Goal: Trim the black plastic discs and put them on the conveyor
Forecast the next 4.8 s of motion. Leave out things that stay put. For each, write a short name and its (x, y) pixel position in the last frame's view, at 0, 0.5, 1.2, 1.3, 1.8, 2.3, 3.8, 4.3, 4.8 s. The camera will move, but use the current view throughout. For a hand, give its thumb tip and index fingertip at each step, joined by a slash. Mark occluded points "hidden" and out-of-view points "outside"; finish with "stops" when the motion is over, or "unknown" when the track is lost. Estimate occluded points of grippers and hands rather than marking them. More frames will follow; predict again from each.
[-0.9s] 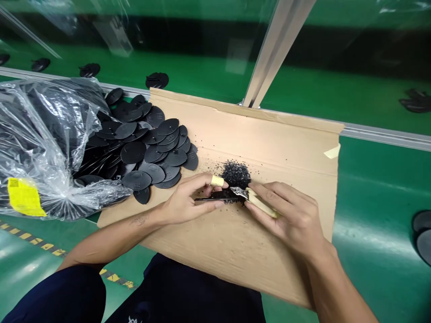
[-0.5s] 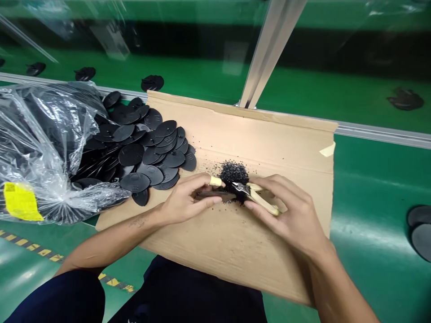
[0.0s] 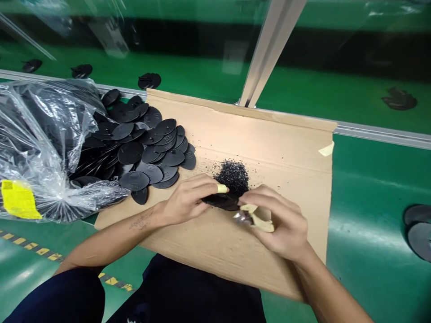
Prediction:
black plastic disc assembly: (222, 200) (220, 203) (221, 207) (221, 207) (220, 208) (218, 192) (189, 89) stops
yellow-handled cutters: (253, 216) (245, 203) (246, 204) (245, 204) (246, 207) (256, 190) (290, 180) (286, 176) (286, 176)
bunch of curved black plastic pieces: (400, 99) (400, 99) (400, 99) (400, 99) (400, 99) (400, 99) (400, 99) (400, 99) (430, 113)
left hand: (214, 194)/(228, 191) (219, 204)/(225, 193) (220, 205)/(226, 197) (220, 206)/(227, 197) (221, 208)/(227, 199) (222, 195)/(219, 188) (218, 126)/(216, 124) (213, 180)/(219, 181) (207, 163)/(209, 166)
right hand: (245, 209)/(240, 201) (243, 198)/(236, 188) (246, 198)/(239, 191) (245, 198)/(240, 190) (247, 200)/(240, 195) (257, 188)/(251, 180) (279, 174)/(277, 173) (380, 95)/(384, 103) unknown

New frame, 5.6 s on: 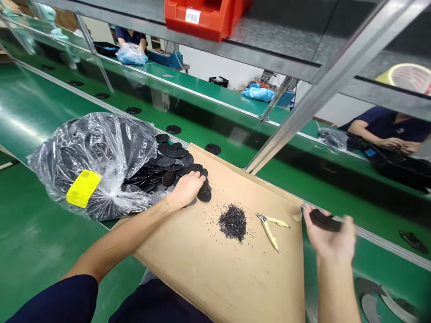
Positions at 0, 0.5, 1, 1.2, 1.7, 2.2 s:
bunch of curved black plastic pieces: (325, 221) (242, 224) (233, 236) (228, 243) (230, 252) (239, 239)
black plastic oval disc: (200, 176) (235, 211) (238, 230) (238, 237) (239, 244) (236, 231)
left hand: (197, 181)/(200, 184) (227, 201)/(236, 207) (235, 227)/(241, 219) (233, 233)/(239, 224) (234, 241)/(239, 241) (240, 237)/(241, 224)
right hand: (334, 203)/(328, 213) (251, 225)/(249, 211) (245, 235)/(241, 230) (244, 241)/(241, 238) (245, 246)/(242, 248) (242, 235)/(238, 233)

